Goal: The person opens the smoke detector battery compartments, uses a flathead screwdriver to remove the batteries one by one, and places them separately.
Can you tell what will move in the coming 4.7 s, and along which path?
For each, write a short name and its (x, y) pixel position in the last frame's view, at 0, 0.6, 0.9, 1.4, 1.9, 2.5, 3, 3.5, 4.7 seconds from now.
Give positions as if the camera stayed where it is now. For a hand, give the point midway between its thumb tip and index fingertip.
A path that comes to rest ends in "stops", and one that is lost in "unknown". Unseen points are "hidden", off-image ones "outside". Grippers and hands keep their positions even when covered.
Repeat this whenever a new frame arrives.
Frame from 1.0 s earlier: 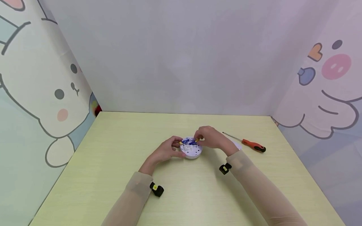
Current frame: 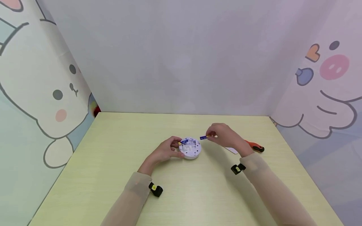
blue and yellow battery: (205, 137) (223, 138) (230, 142) (231, 150) (234, 154) stops
right hand: (208, 140) (227, 141) (235, 145) (236, 153) (240, 157) (240, 159) (231, 146) (204, 141) (187, 141)

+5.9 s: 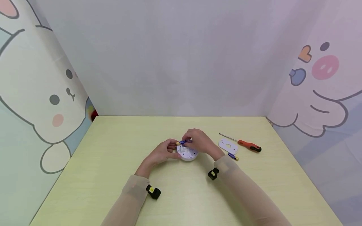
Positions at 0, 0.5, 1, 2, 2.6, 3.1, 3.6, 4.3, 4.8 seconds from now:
blue and yellow battery: (182, 143) (189, 140) (202, 138) (231, 156) (231, 159) stops
right hand: (183, 144) (191, 142) (205, 142) (235, 161) (236, 164) (236, 163) (237, 156) (229, 142) (226, 142)

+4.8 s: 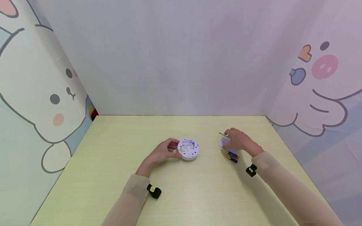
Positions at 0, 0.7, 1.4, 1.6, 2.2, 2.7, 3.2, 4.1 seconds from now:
white battery cover plate: (226, 144) (225, 143) (225, 143) (224, 143) (217, 139) (207, 140) (201, 141) (202, 141)
right hand: (226, 141) (226, 144) (225, 144) (225, 144) (217, 141) (205, 142) (200, 144) (200, 143)

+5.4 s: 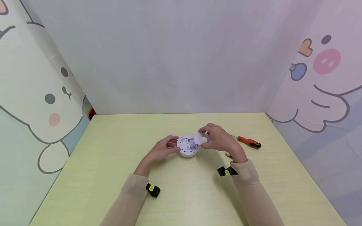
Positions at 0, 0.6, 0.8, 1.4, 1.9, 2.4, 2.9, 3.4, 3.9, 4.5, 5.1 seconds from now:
white battery cover plate: (201, 139) (200, 137) (197, 137) (188, 143) stops
right hand: (200, 141) (198, 139) (195, 139) (187, 144) (186, 146) (185, 147) (185, 148) (186, 147) (198, 143) (195, 145) (195, 146)

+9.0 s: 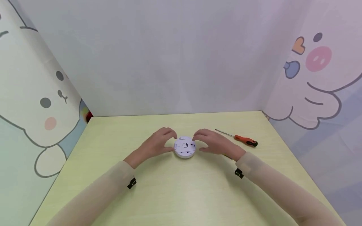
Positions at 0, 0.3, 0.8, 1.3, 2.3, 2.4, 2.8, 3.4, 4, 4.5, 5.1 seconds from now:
right hand: (197, 148) (195, 150) (193, 151) (193, 150) (192, 144) (191, 143) (190, 138) (190, 138) (189, 141) stops

